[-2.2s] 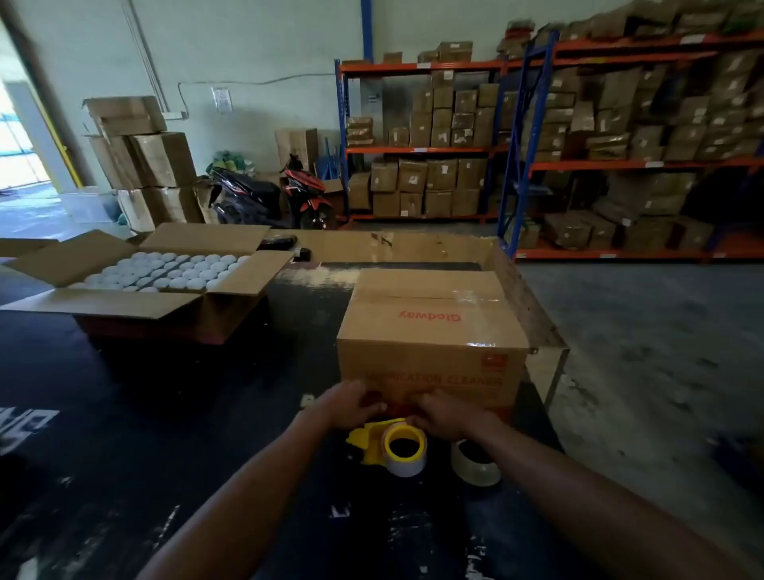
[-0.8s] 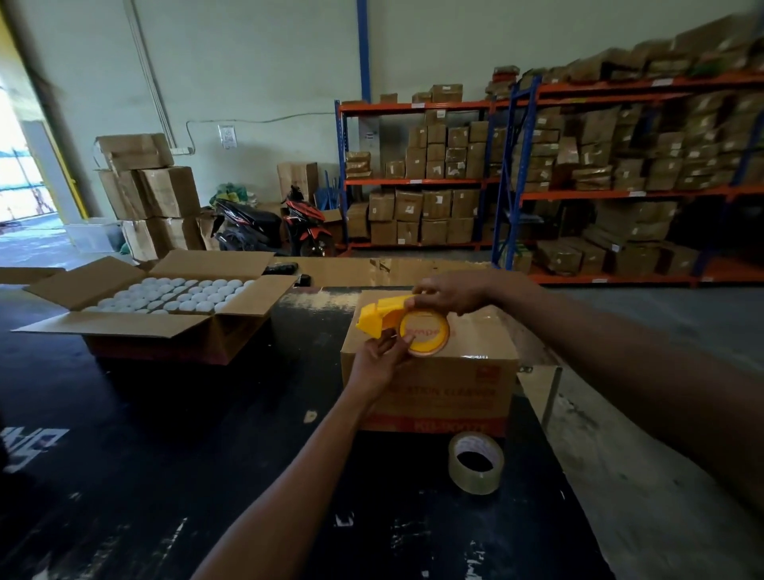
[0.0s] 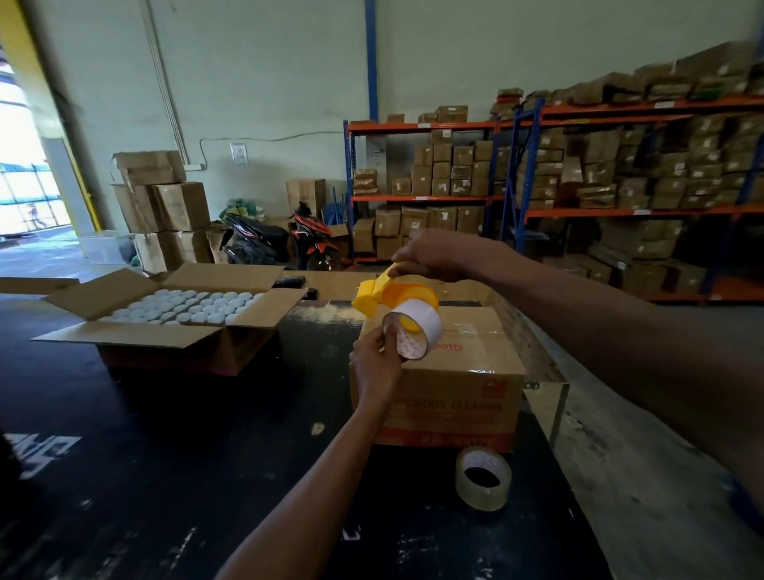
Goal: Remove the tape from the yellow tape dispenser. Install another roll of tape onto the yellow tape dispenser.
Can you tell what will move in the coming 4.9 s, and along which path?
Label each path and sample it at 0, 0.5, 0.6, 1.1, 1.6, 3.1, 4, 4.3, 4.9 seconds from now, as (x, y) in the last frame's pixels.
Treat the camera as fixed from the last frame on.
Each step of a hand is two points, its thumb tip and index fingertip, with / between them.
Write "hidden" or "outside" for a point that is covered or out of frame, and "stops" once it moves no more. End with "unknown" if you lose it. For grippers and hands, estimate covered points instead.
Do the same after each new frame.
yellow tape dispenser: (392, 295) (418, 278) (421, 280) (438, 293) (464, 295) (435, 288) (458, 286) (460, 284) (466, 281)
empty white tape core: (412, 328) (399, 432) (392, 452) (396, 467) stops
full clear tape roll: (482, 477) (482, 477) (482, 477) (482, 477) (490, 473) (455, 312) (481, 310) stops
left hand: (388, 322)/(399, 339) (379, 430)/(380, 448) (374, 454)/(371, 462) (397, 446)/(389, 442) (509, 505)/(480, 440) (479, 337)/(423, 290) (465, 347)/(441, 297) (453, 340)/(437, 303) (438, 320)/(443, 315)
right hand: (394, 269)/(390, 264) (424, 239)/(421, 248) (428, 240)/(424, 249) (445, 256)/(442, 262) (469, 259)/(465, 265) (458, 250)/(456, 263) (467, 296)/(458, 285) (468, 294)/(457, 281) (472, 295)/(466, 285)

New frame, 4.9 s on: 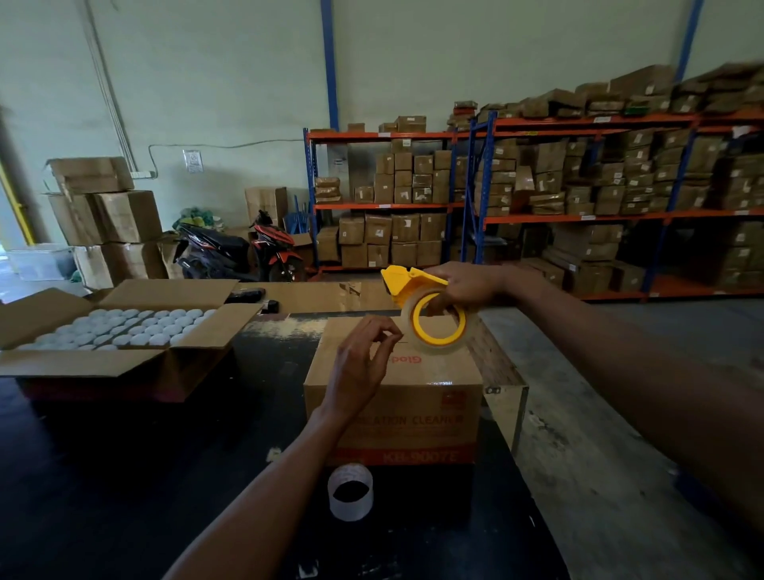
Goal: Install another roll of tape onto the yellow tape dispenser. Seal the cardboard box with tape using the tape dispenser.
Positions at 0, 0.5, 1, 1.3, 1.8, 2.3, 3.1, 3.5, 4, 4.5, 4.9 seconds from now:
yellow tape dispenser: (419, 294) (438, 315) (447, 314) (445, 314) (439, 325) (449, 360) (440, 367) (429, 357) stops
full clear tape roll: (438, 321) (462, 340) (473, 341) (471, 341) (462, 352) (468, 398) (454, 408) (447, 382) (445, 374) (445, 369) (447, 367)
left hand: (392, 336)/(396, 330) (400, 317)/(404, 313) (406, 326)/(417, 323) (411, 331)/(420, 333) (400, 321)/(412, 329) (416, 330)/(422, 338) (428, 323)/(430, 333) (427, 324)/(424, 329) (427, 327)/(427, 333) (415, 321)/(421, 322) (424, 352)/(430, 334)
right hand: (425, 309)/(419, 298) (445, 331)/(438, 315) (454, 324)/(437, 278) (452, 324)/(429, 279) (445, 332)/(433, 288) (447, 373)/(461, 314) (429, 366)/(448, 361) (418, 345)/(439, 351) (419, 341)/(440, 345) (426, 344)/(446, 345) (424, 348)/(449, 348)

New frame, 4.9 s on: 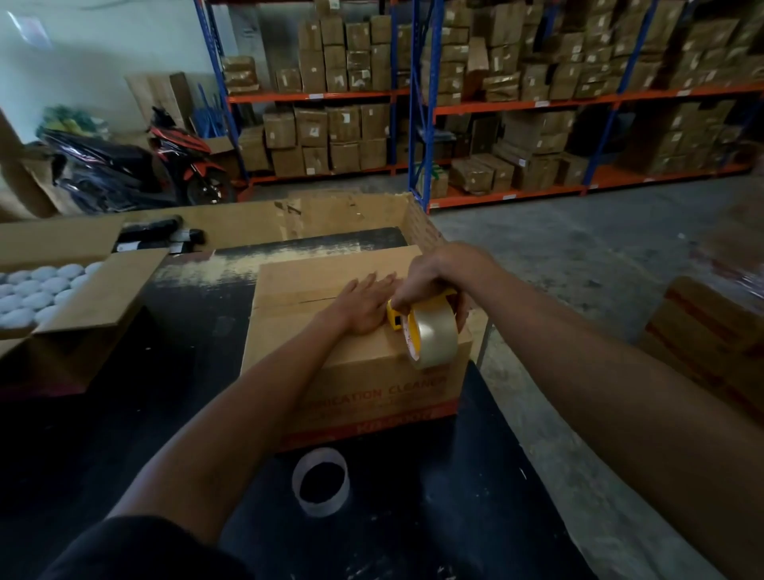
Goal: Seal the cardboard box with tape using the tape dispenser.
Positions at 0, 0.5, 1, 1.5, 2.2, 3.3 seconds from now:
yellow tape dispenser: (406, 316) (414, 328) (424, 348) (426, 360) (432, 373) (417, 459)
full clear tape roll: (430, 334) (439, 347) (450, 371) (452, 383) (460, 400) (445, 466)
left hand: (392, 304)/(397, 278) (396, 313)/(401, 282) (402, 310)/(396, 279) (405, 320)/(401, 288) (410, 316)/(400, 288) (411, 314)/(398, 290)
right hand: (399, 314)/(430, 307) (404, 306)/(427, 292) (417, 343)/(448, 325) (415, 343)/(439, 326) (417, 371)/(457, 349) (436, 452)/(410, 436)

